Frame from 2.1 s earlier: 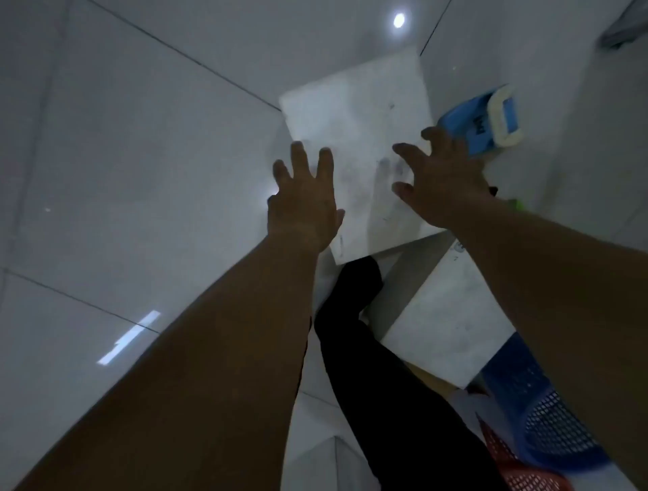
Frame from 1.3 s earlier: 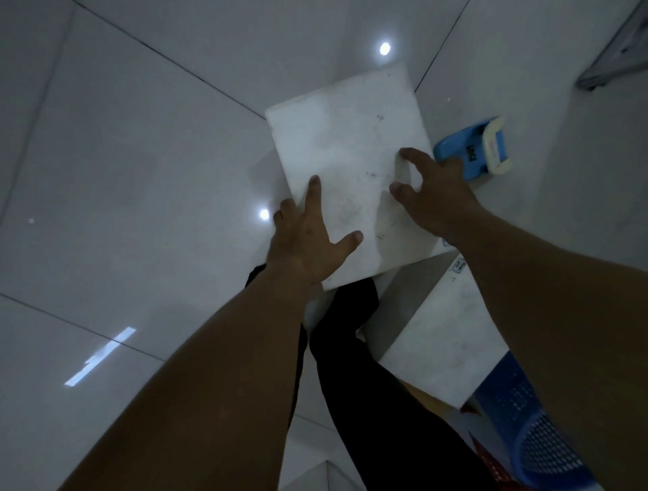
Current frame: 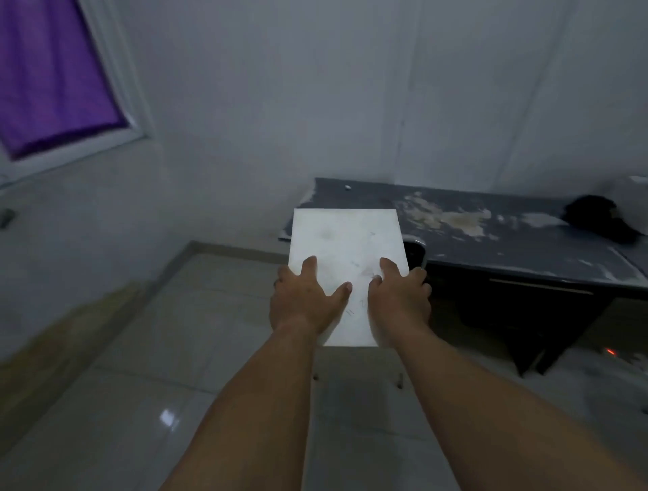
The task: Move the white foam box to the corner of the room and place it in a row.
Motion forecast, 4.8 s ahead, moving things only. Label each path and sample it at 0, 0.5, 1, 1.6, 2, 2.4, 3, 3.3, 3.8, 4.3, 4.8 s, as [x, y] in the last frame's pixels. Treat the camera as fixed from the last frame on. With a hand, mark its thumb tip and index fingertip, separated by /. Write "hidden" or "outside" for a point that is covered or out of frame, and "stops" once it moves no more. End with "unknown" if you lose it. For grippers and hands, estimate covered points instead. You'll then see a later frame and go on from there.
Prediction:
white foam box: [347, 275] [168, 235] [189, 208] [216, 209] [241, 240] [263, 269] [267, 282] [261, 278] [261, 278] [261, 278] hidden
left hand: [348, 281]/[311, 256] [172, 240]/[142, 224] [191, 213]/[169, 206] [217, 214]/[206, 211] [242, 248]/[235, 243] [263, 277]/[258, 270] [264, 294]/[263, 284] [263, 284]/[263, 276] [228, 207]/[230, 205] [206, 165]/[210, 164] [248, 210]/[260, 217]
right hand: [380, 272]/[385, 257] [203, 232]/[211, 224] [213, 206]/[218, 203] [232, 215]/[239, 214] [254, 246]/[260, 245] [274, 275]/[280, 272] [277, 291]/[282, 287] [268, 281]/[275, 276] [232, 208]/[236, 208] [209, 161]/[215, 167] [244, 207]/[256, 215]

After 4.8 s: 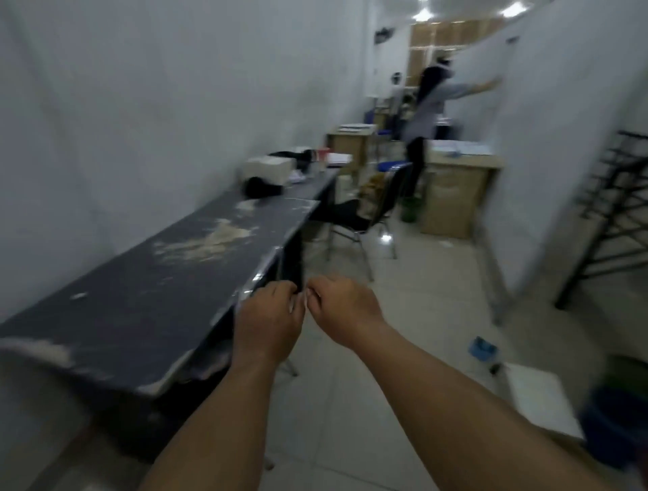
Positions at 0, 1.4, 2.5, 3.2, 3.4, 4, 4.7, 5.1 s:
white foam box: [539, 401] [539, 401] [539, 395] [571, 288] [589, 250] [514, 239] outside outside
left hand: [301, 295]/[293, 298] [561, 323]/[549, 316] [533, 399]/[516, 380] [566, 283]/[545, 275] [585, 244]/[560, 235] [512, 229]/[478, 223] outside outside
right hand: [307, 291]/[309, 290] [604, 330]/[598, 328] [545, 402]/[545, 391] [582, 286]/[575, 284] [601, 247]/[591, 242] [521, 223]/[498, 217] [340, 466]/[292, 474] outside

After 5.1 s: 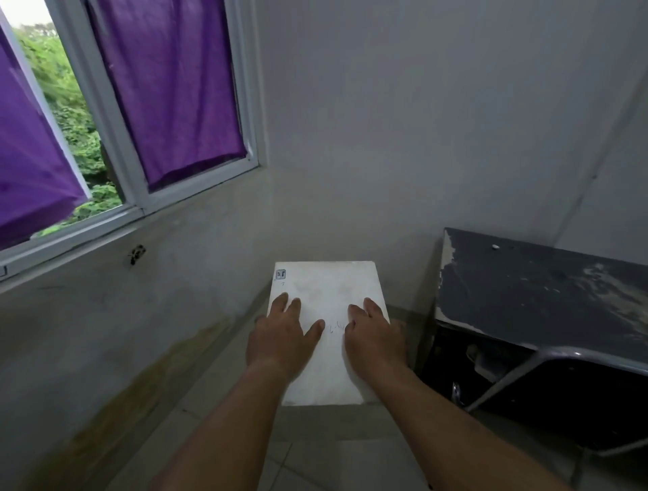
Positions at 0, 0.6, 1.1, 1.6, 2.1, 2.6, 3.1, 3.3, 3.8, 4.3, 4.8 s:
white foam box: [326, 332] [282, 283] [308, 282] [324, 320] [330, 335] [344, 336] stops
left hand: [321, 318]/[296, 294] [276, 270]/[266, 260] [307, 272]/[298, 264] [324, 318]/[318, 307] [324, 343]/[326, 321] [337, 343]/[341, 322] [339, 329]/[342, 317] [345, 301]/[347, 294] [347, 201]/[350, 200] [419, 280]/[421, 281] outside
right hand: [354, 321]/[351, 307] [298, 279]/[297, 274] [318, 275]/[320, 273] [327, 316]/[333, 312] [329, 337]/[337, 327] [341, 346]/[348, 330] [343, 330]/[349, 322] [345, 302]/[350, 298] [346, 210]/[350, 210] [410, 279]/[425, 291] outside

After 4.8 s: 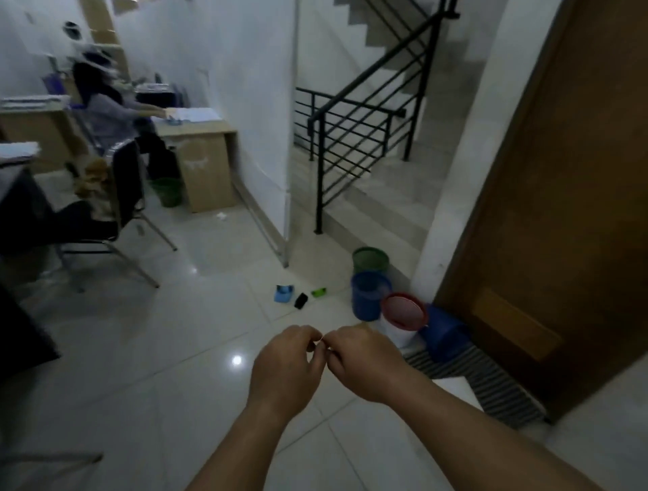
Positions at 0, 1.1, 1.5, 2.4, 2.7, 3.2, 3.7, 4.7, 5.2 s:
white foam box: [456, 395] [456, 395] [456, 395] [449, 402] [474, 374] [550, 305] [589, 370] hidden hidden
left hand: [322, 343]/[323, 341] [477, 308]/[481, 308] [459, 339]/[466, 340] [445, 398]/[458, 391] [474, 367]/[479, 361] [553, 289]/[567, 284] [594, 337]/outside unknown
right hand: [324, 345]/[328, 349] [504, 321]/[505, 329] [474, 355]/[483, 361] [453, 403]/[461, 412] [480, 378]/[490, 385] [560, 298]/[584, 309] [591, 360]/[633, 390] unknown

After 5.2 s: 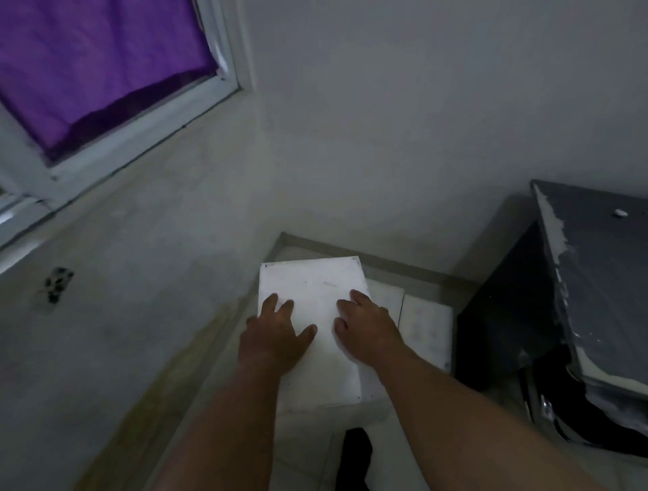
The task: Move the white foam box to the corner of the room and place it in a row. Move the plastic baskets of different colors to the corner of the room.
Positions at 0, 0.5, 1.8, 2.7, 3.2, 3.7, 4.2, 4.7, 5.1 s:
white foam box: [318, 332] [317, 265] [324, 308] stops
left hand: [315, 324]/[289, 298] [318, 251]/[302, 237] [329, 290]/[324, 280] [364, 156]/[361, 161] outside unknown
right hand: [341, 321]/[345, 320] [333, 246]/[337, 243] [336, 290]/[339, 287] [367, 157]/[369, 169] outside unknown

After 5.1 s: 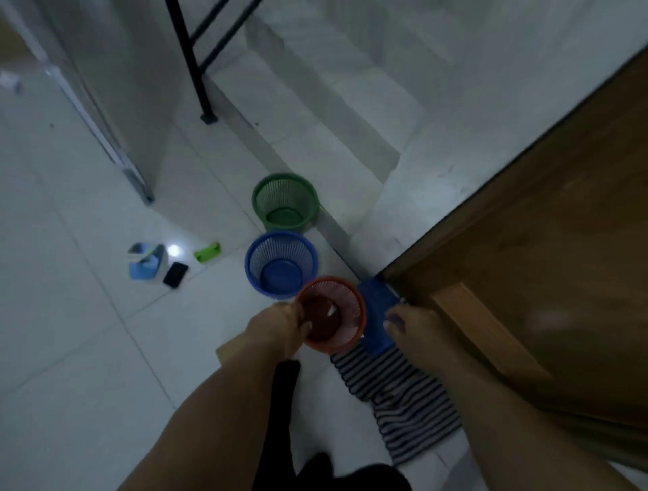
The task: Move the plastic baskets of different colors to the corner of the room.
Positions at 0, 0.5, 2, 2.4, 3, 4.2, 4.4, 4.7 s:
red plastic basket: [330, 315] [329, 315] [255, 285] outside hidden hidden outside outside
left hand: [311, 321]/[304, 317] [321, 314]/[309, 312] [188, 334]/[147, 323] unknown
right hand: [387, 321]/[388, 321] [353, 298]/[351, 295] [300, 248]/[290, 221] unknown

